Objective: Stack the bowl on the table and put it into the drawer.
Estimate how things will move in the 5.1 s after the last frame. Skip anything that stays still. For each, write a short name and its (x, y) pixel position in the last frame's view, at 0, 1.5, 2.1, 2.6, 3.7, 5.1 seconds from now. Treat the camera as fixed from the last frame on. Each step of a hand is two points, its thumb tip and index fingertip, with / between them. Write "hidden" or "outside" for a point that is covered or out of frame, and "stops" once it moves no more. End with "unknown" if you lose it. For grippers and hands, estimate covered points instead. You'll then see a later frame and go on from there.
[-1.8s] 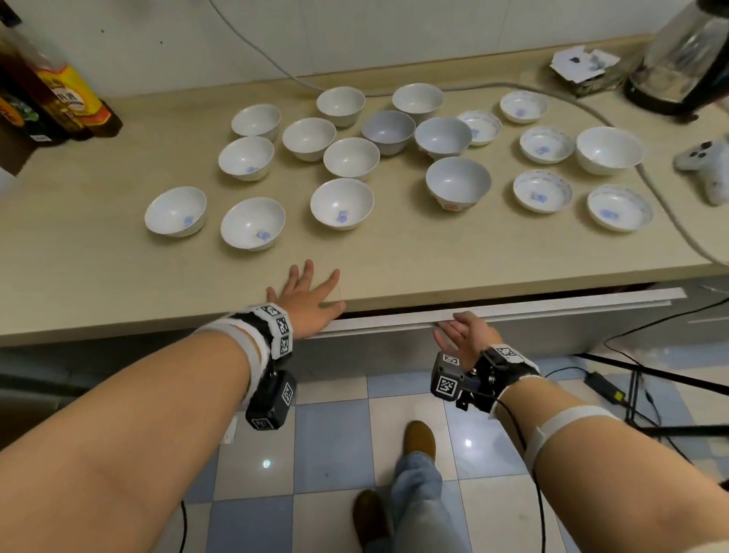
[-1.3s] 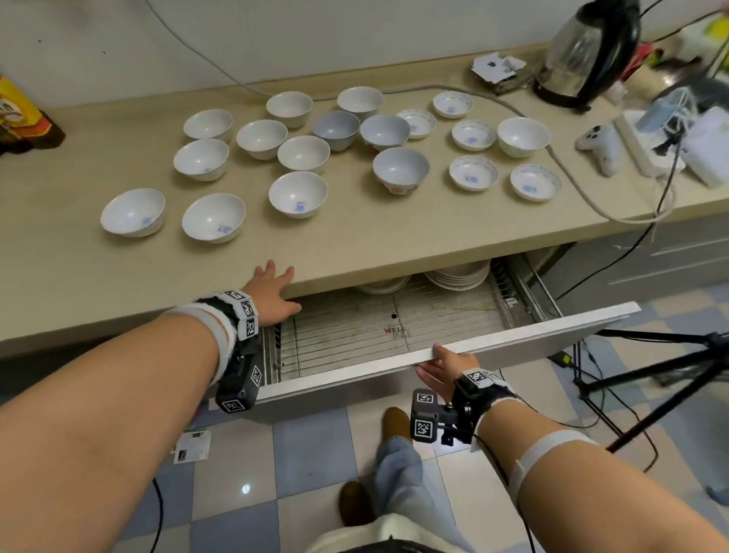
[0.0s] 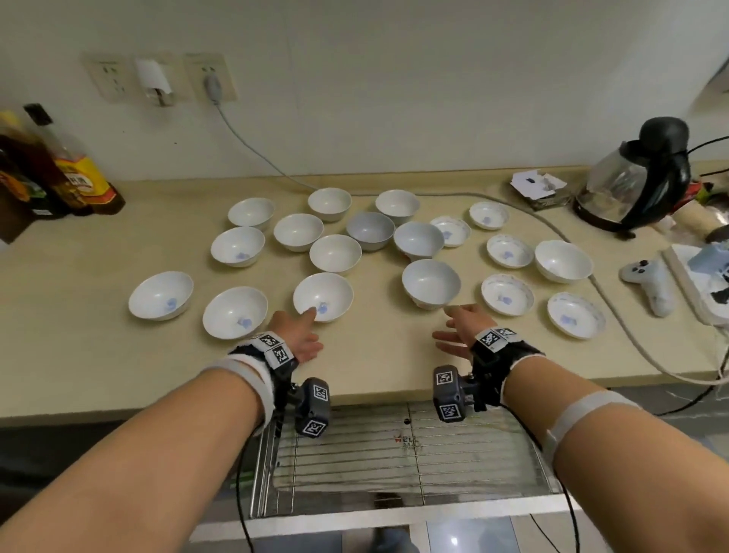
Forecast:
white bowl with blue motif: (322, 296) (157, 290) (160, 290) (191, 271) (234, 315) (323, 458)
white bowl with blue motif: (161, 295) (161, 295) (152, 306) (183, 282) hidden hidden
pale blue-grey bowl: (431, 284) (237, 299) (237, 308) (239, 309) hidden hidden
left hand: (318, 312)/(312, 328) (129, 304)/(135, 297) (131, 307)/(141, 296) (165, 288)/(173, 268) (205, 333)/(212, 303) (236, 535)/(242, 537)
right hand: (445, 309)/(453, 311) (259, 309)/(261, 298) (251, 311)/(258, 307) (248, 304)/(257, 310) (253, 326)/(258, 312) (345, 463)/(334, 456)

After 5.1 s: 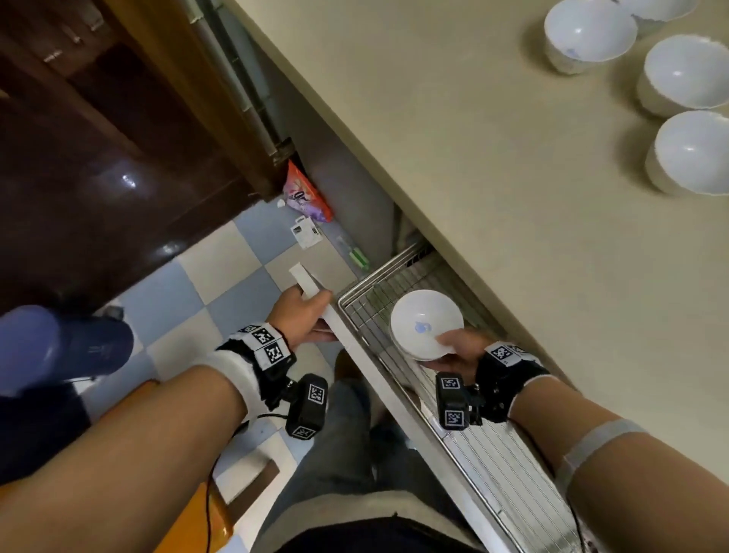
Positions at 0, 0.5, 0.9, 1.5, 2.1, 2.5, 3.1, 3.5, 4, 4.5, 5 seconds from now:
white bowl with blue motif: (426, 324) (384, 308) (379, 310) (385, 304) stops
white bowl with blue motif: (589, 33) (589, 33) (589, 33) (589, 33) (589, 33) (591, 32) (620, 23) outside outside outside (590, 93)
small white bowl: (658, 9) (658, 9) (658, 9) (658, 9) (658, 9) (658, 9) (658, 9) (646, 17) (631, 26) (617, 27) (567, 122)
plain white bowl: (687, 74) (687, 74) (687, 74) (687, 74) (687, 74) (687, 74) (687, 74) (677, 82) (665, 91) (668, 92) (658, 58)
plain white bowl: (693, 154) (693, 154) (693, 154) (693, 154) (693, 154) (707, 151) outside (712, 54) (699, 69) (704, 70) (699, 26)
left hand: (331, 297)/(333, 301) (326, 295)/(328, 294) (329, 293)/(328, 293) (355, 207)/(353, 218) (557, 110)/(559, 109) (562, 41)/(554, 48) (574, 17)/(590, 4) outside outside outside (567, 65)/(578, 65)
right hand: (438, 349)/(434, 332) (394, 325)/(399, 308) (393, 316)/(394, 309) (422, 260)/(403, 250) outside/(717, 208) (702, 187)/(719, 182) outside (719, 83)/outside (719, 89)/outside (699, 98)/(697, 103) (725, 53)/outside

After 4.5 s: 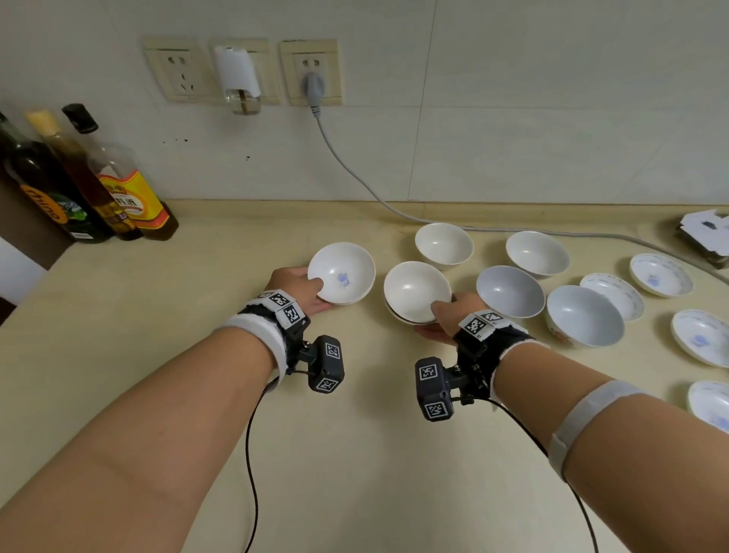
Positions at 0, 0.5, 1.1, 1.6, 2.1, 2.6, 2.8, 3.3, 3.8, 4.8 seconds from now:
white bowl with blue motif: (342, 273) (376, 351) (387, 378) hidden hidden hidden hidden hidden hidden hidden
small white bowl: (343, 287) (378, 370) (387, 384) hidden hidden hidden hidden hidden hidden hidden
plain white bowl: (412, 311) (399, 322) (385, 366) hidden hidden hidden hidden hidden hidden hidden
plain white bowl: (417, 291) (403, 299) (384, 344) (408, 422) outside outside outside outside outside outside
left hand: (323, 293)/(329, 275) (351, 359)/(353, 345) (369, 356)/(363, 342) (385, 447)/(377, 404) outside outside outside outside outside (542, 372)/(535, 371)
right hand: (435, 313)/(432, 306) (437, 315)/(429, 294) (419, 347)/(410, 321) (435, 433)/(411, 410) outside outside outside outside outside (671, 386)/(658, 353)

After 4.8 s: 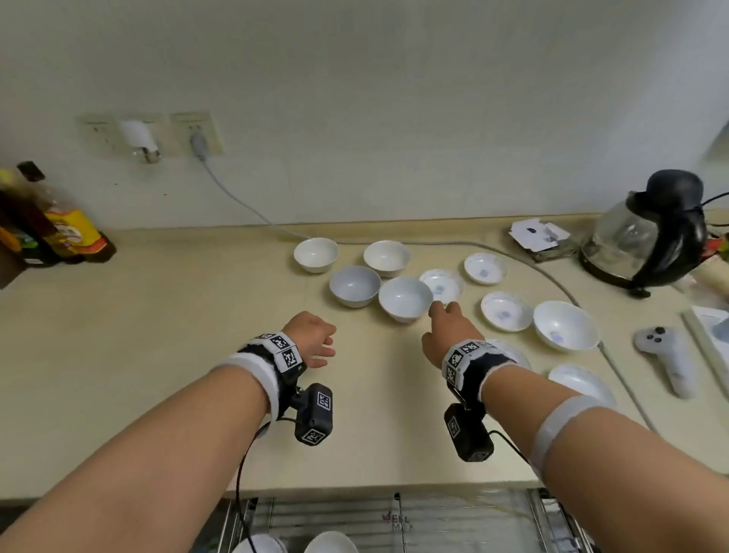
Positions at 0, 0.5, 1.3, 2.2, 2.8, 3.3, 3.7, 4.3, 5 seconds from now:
plain white bowl: (316, 254) (316, 254) (316, 254) (326, 285) (335, 318) (338, 332) hidden hidden hidden
plain white bowl: (386, 258) (386, 258) (386, 258) (360, 263) (334, 306) (336, 322) hidden hidden hidden
grey bowl: (354, 285) (354, 285) (314, 244) (324, 267) (335, 314) (338, 327) hidden hidden hidden
pale blue-grey bowl: (406, 299) (405, 298) (388, 247) (366, 241) (333, 283) (331, 299) (328, 380) (397, 525) (424, 549)
left hand: (335, 330)/(334, 330) (348, 295)/(344, 290) (306, 252)/(298, 245) (309, 274)/(310, 260) (307, 284)/(316, 292) (316, 315)/(319, 296) (309, 394)/(303, 368) outside outside
right hand: (432, 336)/(434, 316) (426, 306)/(435, 289) (404, 257)/(407, 250) (387, 258)/(387, 241) (359, 289)/(356, 274) (351, 309)/(352, 304) (347, 392)/(332, 374) (419, 543)/(380, 509) outside/(431, 539)

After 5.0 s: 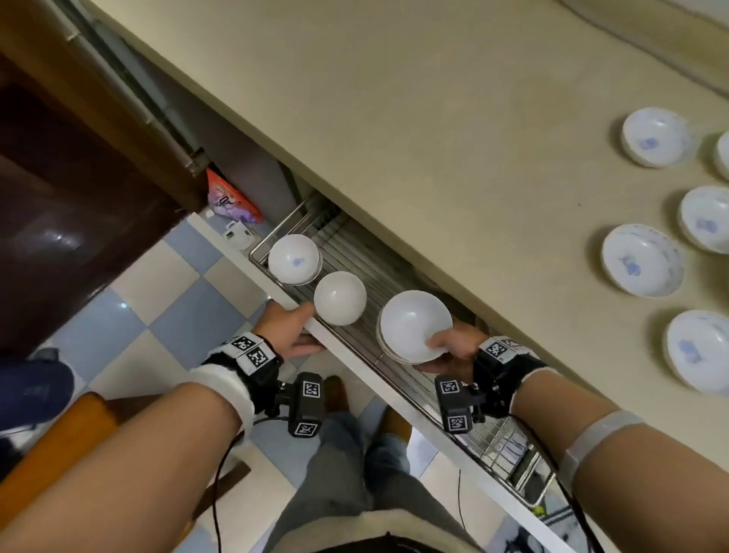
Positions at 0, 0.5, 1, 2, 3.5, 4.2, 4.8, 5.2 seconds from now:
pale blue-grey bowl: (416, 326) (385, 335) (383, 341) (390, 355) stops
small patterned saucer: (642, 260) (642, 260) (642, 260) (642, 260) (683, 125) (662, 137) outside outside
small patterned saucer: (699, 351) (699, 351) (699, 351) (699, 351) outside (690, 231) outside outside
small patterned saucer: (657, 137) (657, 137) (657, 137) (657, 137) hidden (650, 150) outside outside
small patterned saucer: (706, 219) (706, 219) (706, 219) (706, 219) (706, 219) (702, 232) outside hidden
left hand: (320, 309)/(319, 307) (306, 314)/(308, 311) (305, 315)/(302, 311) (406, 266)/(403, 269) (647, 128)/(661, 114) (642, 136)/(649, 123) outside outside
right hand: (429, 350)/(426, 331) (400, 353)/(397, 327) (398, 356)/(395, 333) (446, 311)/(438, 313) outside outside outside outside

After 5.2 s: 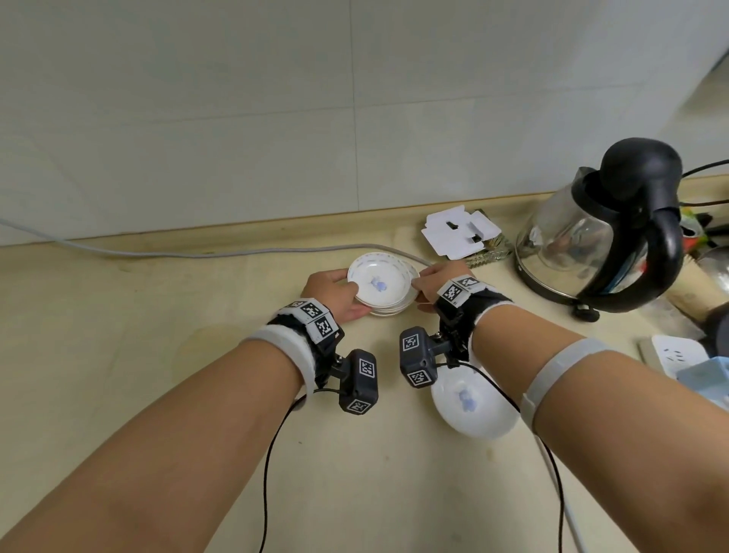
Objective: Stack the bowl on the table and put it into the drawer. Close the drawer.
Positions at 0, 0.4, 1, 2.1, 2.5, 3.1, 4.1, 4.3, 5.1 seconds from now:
large white bowl with blue motif: (474, 401) (474, 401) (481, 397) outside outside outside outside outside outside
small patterned saucer: (379, 280) (384, 284) (501, 293) outside outside outside outside outside outside
small patterned saucer: (386, 305) (387, 312) (493, 329) hidden hidden hidden hidden hidden hidden
left hand: (358, 293)/(359, 278) (361, 299)/(369, 276) (457, 376)/(435, 359) outside outside outside outside outside outside
right hand: (413, 283)/(416, 278) (402, 289)/(406, 294) (525, 316)/(509, 301) outside outside outside outside outside outside

